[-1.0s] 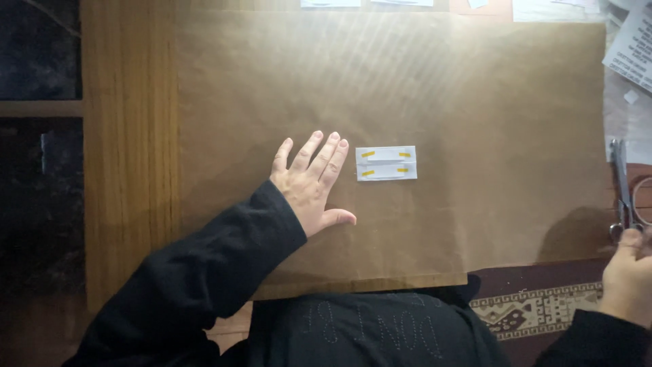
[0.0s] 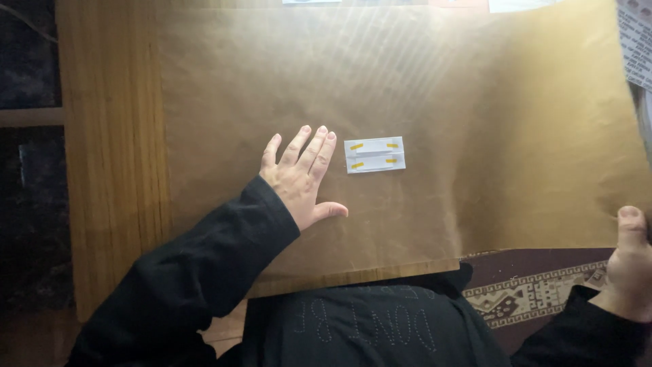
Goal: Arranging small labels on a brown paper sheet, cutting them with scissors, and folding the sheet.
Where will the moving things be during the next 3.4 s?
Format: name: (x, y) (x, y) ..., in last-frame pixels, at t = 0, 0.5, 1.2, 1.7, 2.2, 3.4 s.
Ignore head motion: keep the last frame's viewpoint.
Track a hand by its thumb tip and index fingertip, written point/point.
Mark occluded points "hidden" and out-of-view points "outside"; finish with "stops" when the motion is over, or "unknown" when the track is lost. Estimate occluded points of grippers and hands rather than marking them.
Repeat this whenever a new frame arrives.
large brown paper sheet: (392, 136) (380, 136) (351, 136) (349, 140) (350, 139) (341, 141)
left hand: (348, 211)/(331, 135) (348, 210)/(330, 133) (352, 202)/(338, 137) (353, 198)/(327, 125) (350, 200)/(336, 137) (346, 195)/(331, 149)
right hand: (631, 209)/(635, 203) (601, 211)/(594, 167) (404, 210)/(405, 220) (368, 221)/(365, 228) (345, 235)/(355, 240) (419, 194)/(416, 133)

